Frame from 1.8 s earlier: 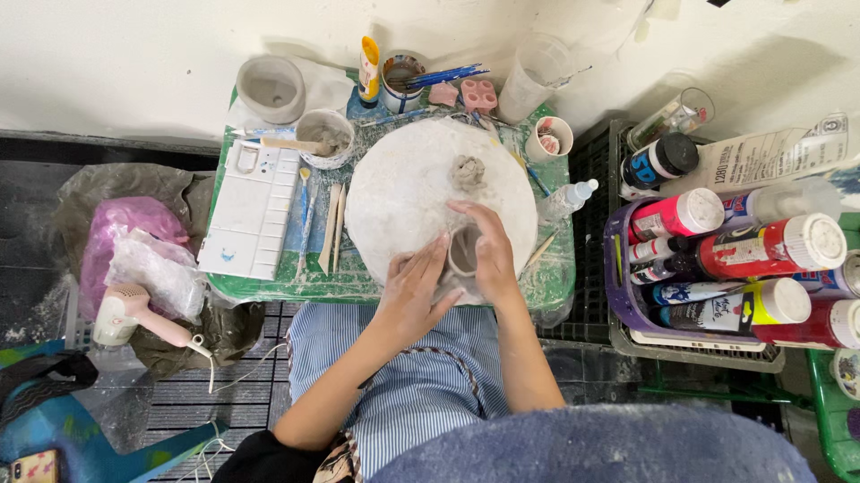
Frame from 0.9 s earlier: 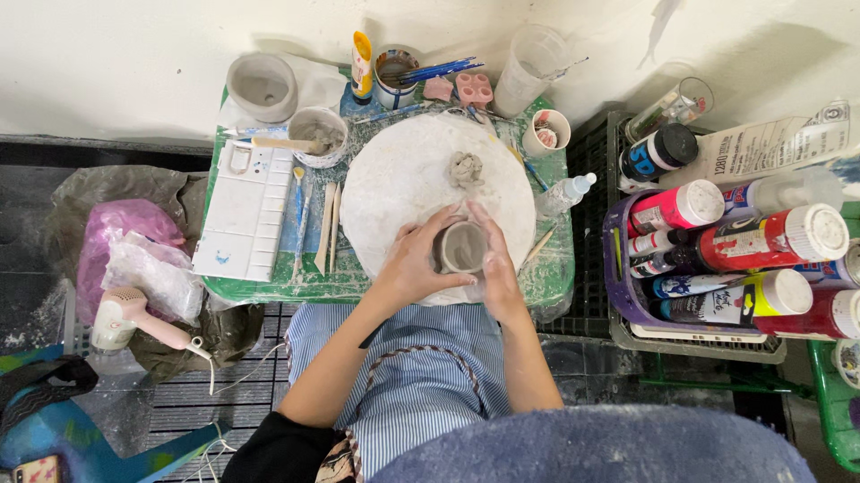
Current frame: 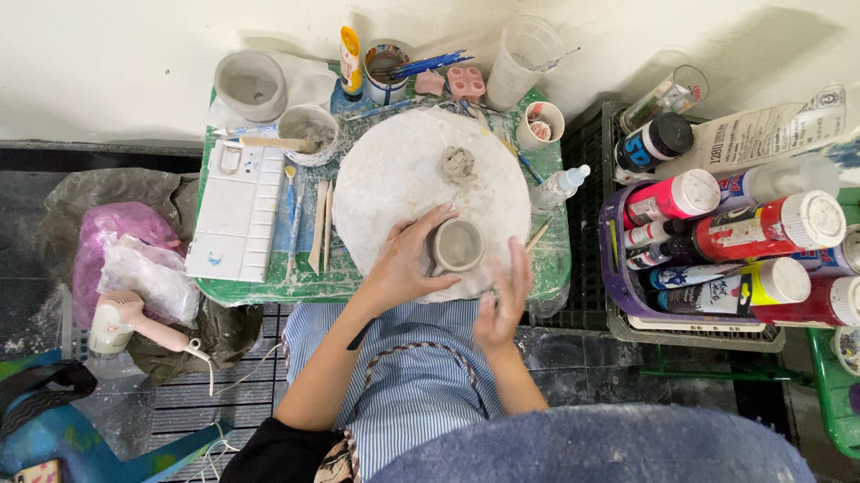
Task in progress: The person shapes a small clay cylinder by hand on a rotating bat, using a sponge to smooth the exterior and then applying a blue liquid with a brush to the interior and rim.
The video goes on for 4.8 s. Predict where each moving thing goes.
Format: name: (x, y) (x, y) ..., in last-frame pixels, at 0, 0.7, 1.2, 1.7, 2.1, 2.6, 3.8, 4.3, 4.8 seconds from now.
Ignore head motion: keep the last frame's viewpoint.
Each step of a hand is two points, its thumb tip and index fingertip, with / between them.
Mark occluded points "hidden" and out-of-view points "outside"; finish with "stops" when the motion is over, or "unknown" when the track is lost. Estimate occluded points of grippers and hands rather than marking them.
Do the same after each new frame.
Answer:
small grey clay mug: (457, 246) (457, 241) (456, 241) (456, 244) (455, 242) (457, 241) (477, 258) (437, 250) (432, 256)
left hand: (456, 284)/(445, 203) (445, 276)/(446, 203) (449, 279)/(448, 205) (449, 279)/(449, 209) (450, 279)/(448, 211) (452, 278)/(445, 204) (414, 233)/(415, 196) (408, 211)/(452, 226) (408, 218)/(453, 219)
right hand: (489, 289)/(485, 259) (477, 298)/(471, 270) (487, 301)/(493, 268) (500, 266)/(505, 233) (517, 284)/(518, 253) (488, 238)/(492, 200) (462, 283)/(488, 224) (424, 278)/(450, 217) (414, 311)/(432, 261)

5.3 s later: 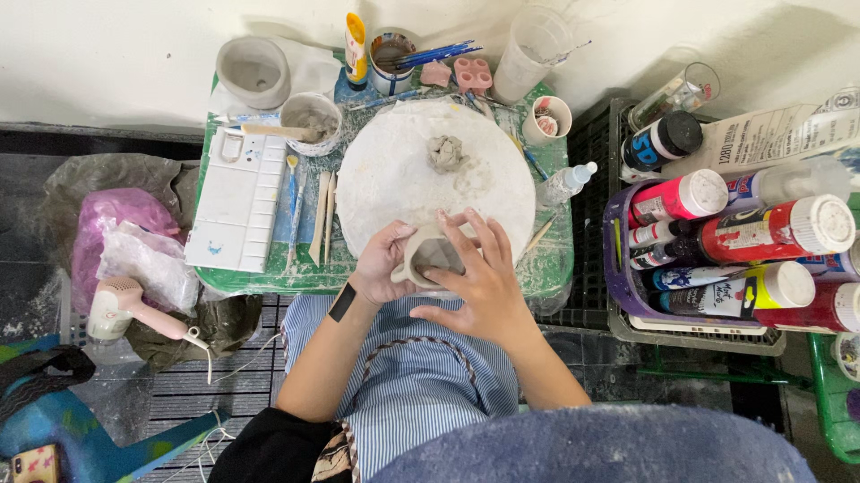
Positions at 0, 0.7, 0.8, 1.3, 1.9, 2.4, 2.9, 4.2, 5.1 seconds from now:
small grey clay mug: (434, 258) (437, 260) (436, 257) (434, 252) (434, 256) (436, 255) (437, 254) (455, 254) (467, 267)
left hand: (407, 228)/(451, 233) (411, 235)/(459, 223) (411, 233)/(462, 213) (405, 232)/(447, 205) (408, 238)/(454, 210) (416, 237)/(452, 213) (413, 234)/(451, 211) (446, 249)/(451, 210) (460, 313)/(455, 224)
right hand: (413, 319)/(430, 273) (434, 300)/(454, 259) (433, 291)/(456, 251) (425, 298)/(440, 268) (432, 292)/(452, 260) (426, 308)/(447, 268) (433, 296)/(449, 262) (490, 260)/(486, 213) (507, 255)/(455, 234)

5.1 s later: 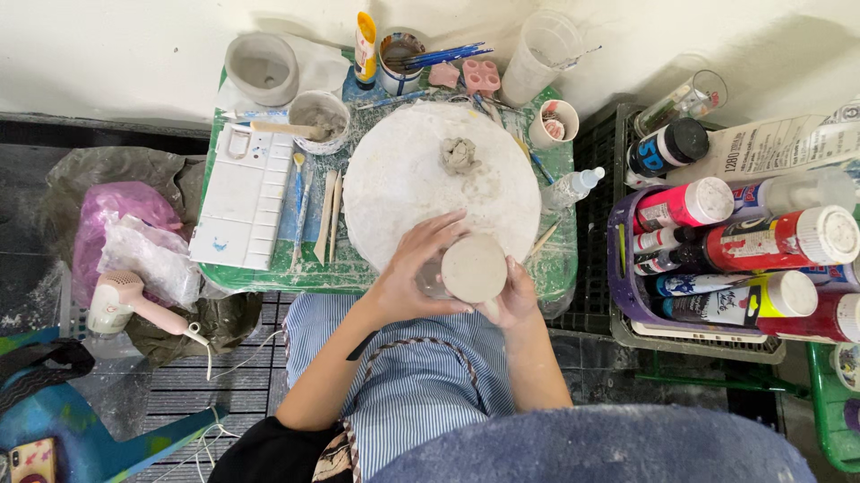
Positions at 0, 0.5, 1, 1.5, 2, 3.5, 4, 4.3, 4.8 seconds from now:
small grey clay mug: (474, 270) (452, 273) (424, 254) (418, 248) (413, 240) stops
small clear plastic piece: (433, 278) (444, 281) (454, 283) (455, 281) (458, 281) stops
left hand: (466, 317)/(464, 227) (459, 304)/(461, 236) (440, 292)/(426, 217) (425, 285)/(418, 211) (429, 274)/(409, 207) (432, 271)/(407, 203) stops
right hand: (516, 259)/(463, 235) (490, 259)/(450, 247) (480, 262)/(452, 228) (459, 272)/(448, 227) (437, 286)/(443, 262) (444, 271)/(456, 261) stops

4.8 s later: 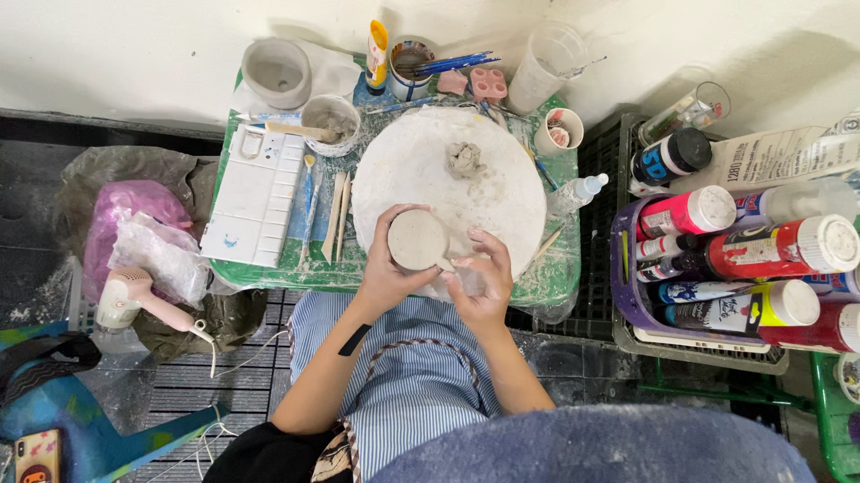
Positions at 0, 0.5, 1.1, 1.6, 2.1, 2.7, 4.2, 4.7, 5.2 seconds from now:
small grey clay mug: (418, 240) (419, 239) (421, 216) (412, 219) (406, 193) (402, 202) (404, 212) (404, 215) (394, 211)
round yellow sponge: hidden hidden hidden hidden hidden hidden (491, 177) (486, 173) (390, 180)
small clear plastic piece: (469, 279) (501, 247) (524, 216) (540, 131) (490, 123) hidden hidden hidden hidden
left hand: (439, 268)/(409, 205) (440, 264)/(409, 204) (441, 241)/(415, 180) (436, 243)/(405, 185) (417, 224)/(413, 162) (416, 233)/(408, 170) (424, 241)/(404, 179) stops
right hand: (446, 272)/(460, 262) (487, 235)/(495, 217) (508, 204)/(513, 196) (534, 132)/(533, 117) (484, 128)/(483, 115) (476, 111)/(488, 125) (488, 193)/(500, 175) (474, 194)/(482, 158) (410, 231)/(392, 210)

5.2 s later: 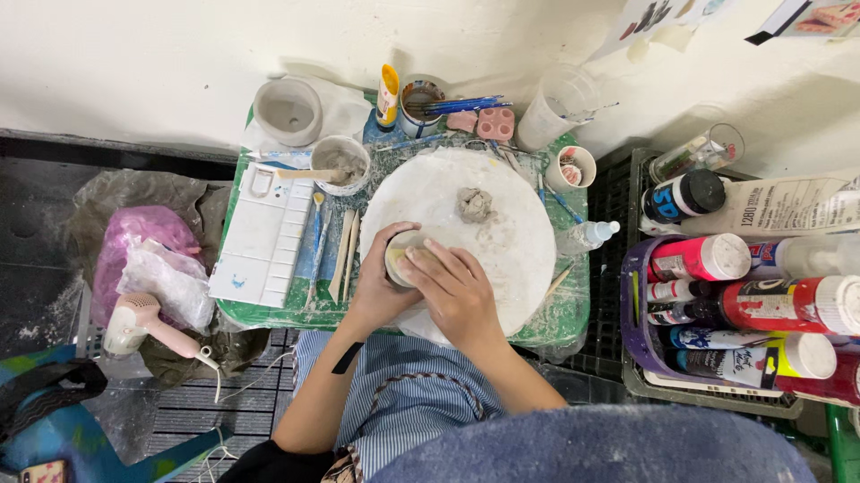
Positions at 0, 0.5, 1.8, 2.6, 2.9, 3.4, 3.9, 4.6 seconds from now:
round yellow sponge: (408, 255) (428, 245) (486, 239) (486, 239) (486, 239) (486, 239) (486, 239) (477, 246)
small clear spray bottle: (585, 237) (585, 237) (594, 235) (451, 250) (463, 249) (626, 236) (596, 225) (581, 222)
right hand: (423, 281)/(405, 262) (453, 265)/(444, 238) (566, 231)/(621, 210) (451, 268)/(417, 243) (464, 260)/(436, 239) (607, 235)/(678, 221) (575, 223)/(646, 205) (482, 275)/(496, 243)

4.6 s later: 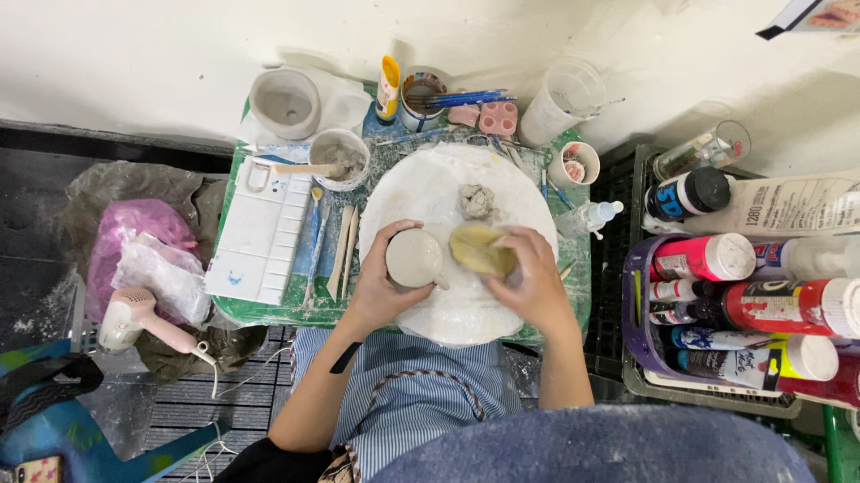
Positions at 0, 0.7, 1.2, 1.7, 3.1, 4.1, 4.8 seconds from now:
small grey clay mug: (414, 258) (409, 263) (413, 265) (414, 261) (417, 264) (423, 268) (435, 271)
round yellow sponge: (480, 250) (404, 252) (430, 254) (423, 285) (405, 300) (495, 259) (495, 259)
left hand: (433, 286)/(413, 224) (438, 288)/(414, 230) (433, 292)/(415, 231) (435, 288)/(410, 230) (440, 292)/(377, 218) (442, 291)/(383, 227) (445, 291)/(417, 237)
right hand: (483, 274)/(497, 241) (426, 270)/(411, 250) (453, 267)/(441, 252) (446, 303)/(434, 292) (429, 315)/(410, 301) (403, 318)/(403, 275) (419, 311)/(458, 243)

